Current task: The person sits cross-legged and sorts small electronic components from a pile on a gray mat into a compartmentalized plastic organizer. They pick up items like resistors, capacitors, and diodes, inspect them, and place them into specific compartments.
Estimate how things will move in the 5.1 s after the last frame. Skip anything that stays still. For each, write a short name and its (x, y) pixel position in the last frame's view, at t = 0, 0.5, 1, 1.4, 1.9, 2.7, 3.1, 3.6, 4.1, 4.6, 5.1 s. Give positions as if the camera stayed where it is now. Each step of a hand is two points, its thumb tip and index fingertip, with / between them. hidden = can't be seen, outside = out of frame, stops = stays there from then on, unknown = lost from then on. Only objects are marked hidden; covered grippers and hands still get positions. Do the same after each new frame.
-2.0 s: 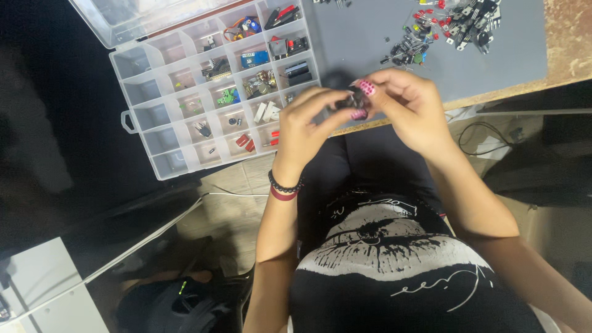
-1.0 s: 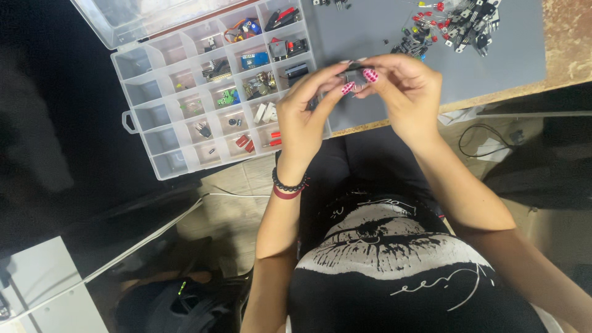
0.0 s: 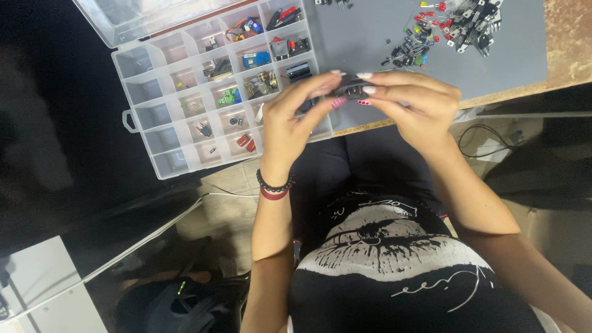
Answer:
black rocker switch: (352, 91) (353, 95) (355, 87) (355, 89) (356, 84) (354, 89) (353, 92) (350, 89) (343, 84) (326, 98) (304, 110)
left hand: (342, 100)/(341, 75) (338, 93)/(343, 83) (341, 95)/(338, 69) (349, 97)/(349, 73) (329, 84)/(343, 66) (343, 102)/(338, 72) (336, 91)/(339, 67) (342, 98)/(348, 77) (325, 101)/(329, 74) (315, 104)/(307, 90) (296, 118)/(294, 110)
right hand: (363, 95)/(368, 89) (354, 98)/(358, 84) (352, 92)/(364, 80) (349, 97)/(359, 79) (355, 91)/(360, 75) (346, 97)/(354, 81) (349, 101)/(358, 85) (343, 99)/(356, 69) (352, 89)/(355, 77) (326, 102)/(329, 80) (314, 107)/(315, 94)

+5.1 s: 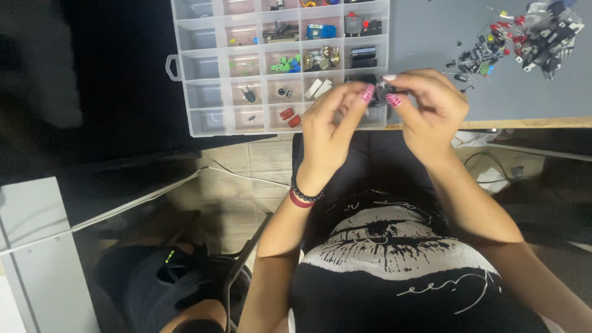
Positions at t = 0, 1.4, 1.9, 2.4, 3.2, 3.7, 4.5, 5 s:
black rocker switch: (379, 92) (371, 95) (370, 97) (348, 102) (323, 42) (372, 12) (397, 19) (397, 19)
left hand: (372, 98)/(371, 89) (374, 111)/(370, 79) (359, 101)/(362, 90) (346, 113)/(352, 84) (313, 58)/(315, 28) (357, 30)/outside (371, 30)/outside (434, 119)/(443, 108)
right hand: (389, 91)/(391, 79) (386, 87)/(388, 87) (370, 101)/(379, 90) (355, 113)/(361, 112) (407, 95)/(410, 100) (431, 95)/(432, 100) (453, 87)/(454, 84) unknown

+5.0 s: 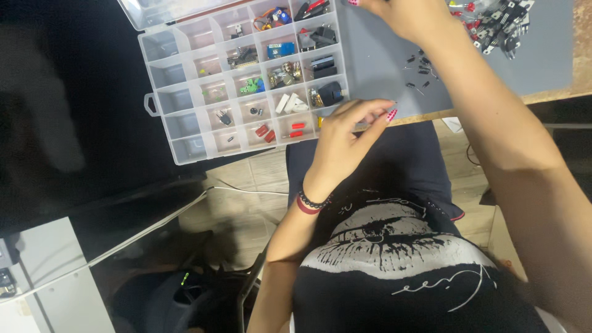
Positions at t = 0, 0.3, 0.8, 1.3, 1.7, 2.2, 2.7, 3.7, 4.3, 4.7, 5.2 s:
black transistor with metal tab: hidden hidden (363, 9) (377, 61) (374, 75) (355, 73) (374, 67) (370, 93) (371, 88) (381, 95) (360, 99)
left hand: (386, 118)/(392, 107) (378, 116)/(384, 108) (377, 114)/(382, 108) (356, 77)/(355, 53) (372, 79)/(375, 65) (344, 74)/(351, 78) (360, 86)/(357, 60) (362, 89)/(362, 76) (359, 85)/(366, 68) (372, 100)/(375, 88) (348, 93)/(358, 100)

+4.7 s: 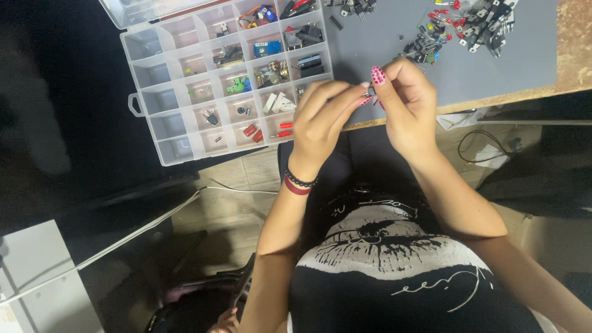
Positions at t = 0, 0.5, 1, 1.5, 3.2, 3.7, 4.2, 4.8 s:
black transistor with metal tab: (369, 93) (348, 97) (344, 96) (233, 111) hidden hidden hidden hidden
black transistor with metal tab: hidden hidden hidden hidden hidden (375, 66) (372, 75) (355, 86)
left hand: (360, 98)/(363, 86) (336, 92)/(346, 98) (336, 107)/(334, 91) (227, 117)/(226, 112) (256, 103)/(258, 102) (351, 78)/(345, 52) (354, 86)/(363, 73) (343, 86)/(350, 91)
right hand: (376, 72)/(380, 93) (352, 101)/(355, 88) (354, 93)/(358, 100) (340, 101)/(339, 108) unknown

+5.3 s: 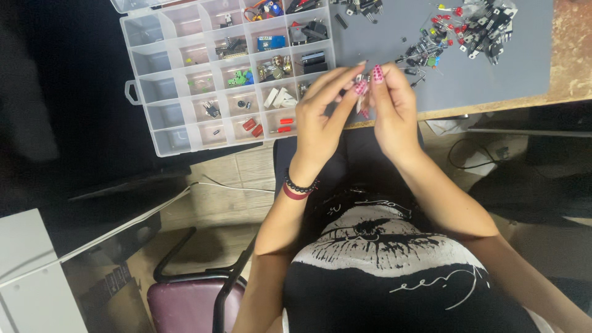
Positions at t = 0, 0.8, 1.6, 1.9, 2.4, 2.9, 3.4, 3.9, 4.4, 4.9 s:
black transistor with metal tab: (365, 80) (357, 95) (374, 87) (374, 88) (369, 91) (379, 85) (368, 89) (371, 82) (373, 84) (367, 88)
left hand: (355, 89)/(360, 68) (358, 105)/(358, 98) (363, 97)/(367, 100) (364, 91)/(369, 92) (359, 89)/(367, 98) (372, 94)/(380, 81) (357, 87)/(371, 89) (361, 93)/(373, 83) (370, 96)/(373, 79) (356, 88)/(360, 105)
right hand: (377, 77)/(366, 88) (359, 93)/(366, 106) (385, 84)/(372, 96) (384, 85)/(370, 100) (373, 95)/(367, 94) (385, 90)/(363, 112) (377, 86)/(379, 68) (379, 80)/(376, 79) (392, 78)/(385, 89) (395, 78)/(379, 88)

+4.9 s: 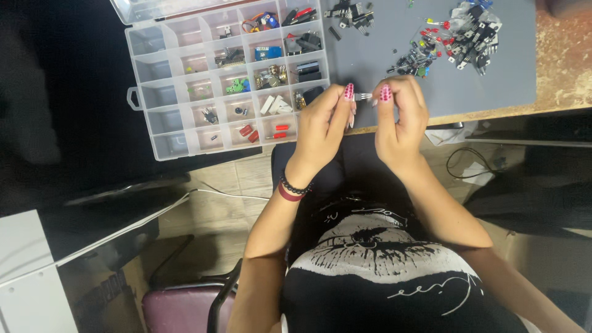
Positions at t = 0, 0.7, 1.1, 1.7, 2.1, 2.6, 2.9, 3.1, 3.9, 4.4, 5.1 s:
black transistor with metal tab: (359, 96) (356, 98) (338, 119) (330, 108) (322, 115) (228, 121) (203, 111) (205, 111) hidden hidden hidden
black transistor with metal tab: hidden hidden hidden hidden hidden hidden hidden hidden (346, 22) (348, 20) (363, 71)
left hand: (348, 96)/(353, 112) (348, 103)/(352, 90) (338, 117)/(342, 109) (322, 121)/(329, 102) (315, 123)/(323, 113) (231, 127)/(228, 119) (202, 118)/(196, 106) (203, 117)/(198, 109) (239, 126)/(234, 116) (243, 125)/(240, 115) (353, 83)/(358, 83)
right hand: (385, 87)/(371, 96) (365, 100)/(358, 113) (324, 131)/(326, 105) (348, 88)/(336, 95) (325, 102)/(309, 108) (343, 91)/(340, 91) (353, 86)/(350, 87) (356, 87)/(352, 88) unknown

